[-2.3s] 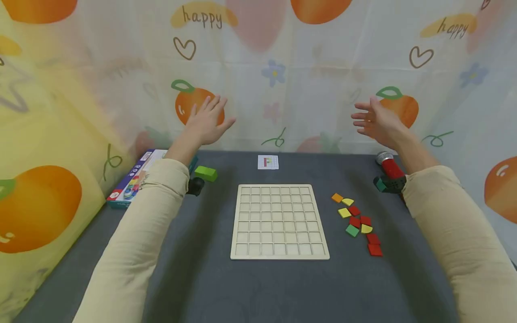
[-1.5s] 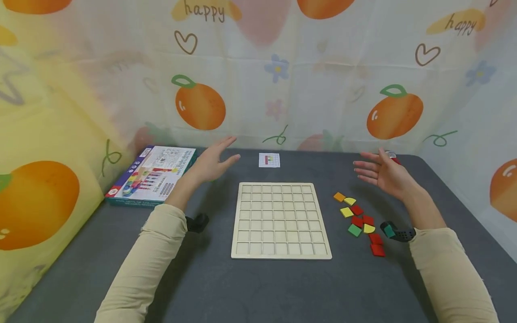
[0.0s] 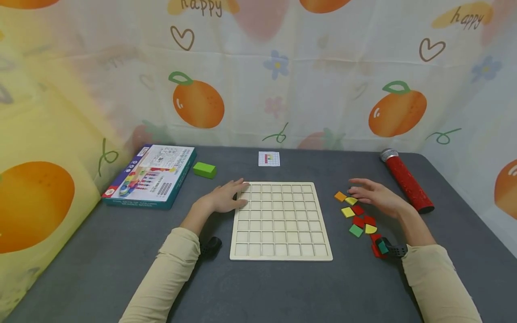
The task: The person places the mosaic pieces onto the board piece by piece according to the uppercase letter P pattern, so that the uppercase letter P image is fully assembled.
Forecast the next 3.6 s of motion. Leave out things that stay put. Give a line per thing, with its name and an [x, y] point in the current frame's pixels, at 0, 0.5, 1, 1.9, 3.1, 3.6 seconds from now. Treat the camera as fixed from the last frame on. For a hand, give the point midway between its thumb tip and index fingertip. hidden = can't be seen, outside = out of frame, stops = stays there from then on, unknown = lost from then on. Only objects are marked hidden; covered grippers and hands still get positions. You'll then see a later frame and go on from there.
yellow quarter-circle mosaic piece: [351, 201] [351, 201] [351, 199] [354, 197] [343, 189] [324, 187]
right hand: [345, 186] [343, 194] [342, 194] [344, 196] [336, 189] [318, 185]

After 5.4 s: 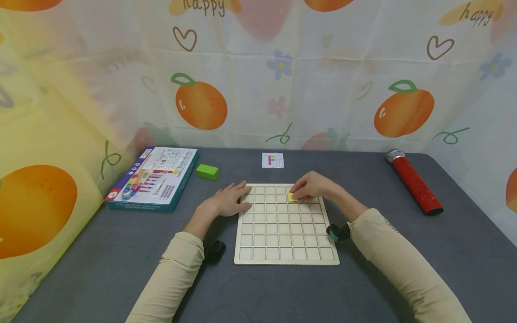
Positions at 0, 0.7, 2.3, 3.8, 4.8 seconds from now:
right hand: [287, 195] [287, 196] [312, 181] [339, 185] [337, 193]

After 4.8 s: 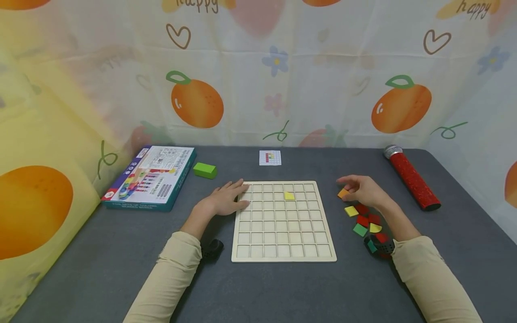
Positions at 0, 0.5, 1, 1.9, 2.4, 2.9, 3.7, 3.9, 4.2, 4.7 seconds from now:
orange square mosaic piece: [343, 193] [344, 183] [339, 183] [314, 186] [301, 187] [290, 189] [280, 194] stops
right hand: [335, 190] [336, 182] [331, 182] [309, 184] [296, 185] [285, 188] [275, 191] stops

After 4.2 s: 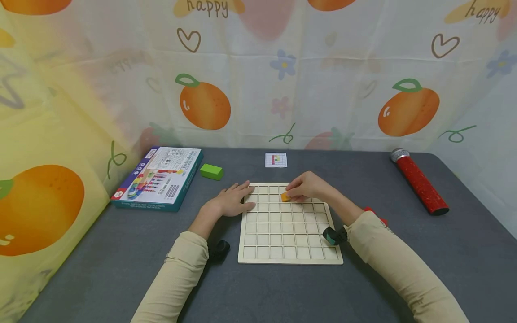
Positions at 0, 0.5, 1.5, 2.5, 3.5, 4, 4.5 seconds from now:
right hand: [281, 193] [280, 192] [291, 185] [328, 185] [356, 191] [356, 197] [359, 201]

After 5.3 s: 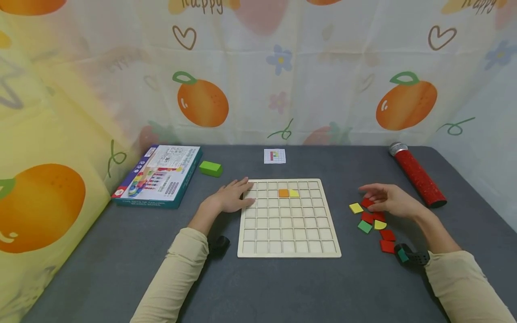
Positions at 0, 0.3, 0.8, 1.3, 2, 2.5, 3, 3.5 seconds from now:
red square mosaic piece: [367, 203] [367, 202] [371, 200] [367, 194] [353, 187] [338, 181] [321, 182] [305, 185]
right hand: [358, 199] [358, 199] [360, 197] [361, 193] [348, 184] [333, 179] [317, 180] [301, 184]

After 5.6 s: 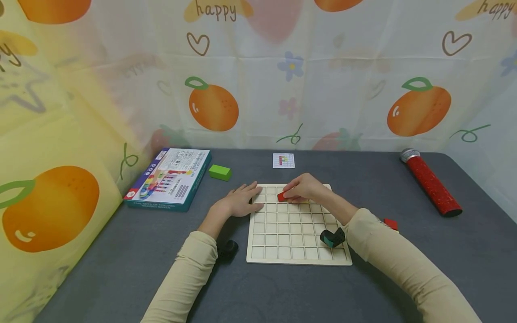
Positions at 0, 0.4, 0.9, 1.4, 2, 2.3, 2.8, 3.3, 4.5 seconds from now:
right hand: [278, 194] [278, 193] [285, 187] [300, 183] [313, 182] [318, 183] [332, 185] [349, 184] [374, 199]

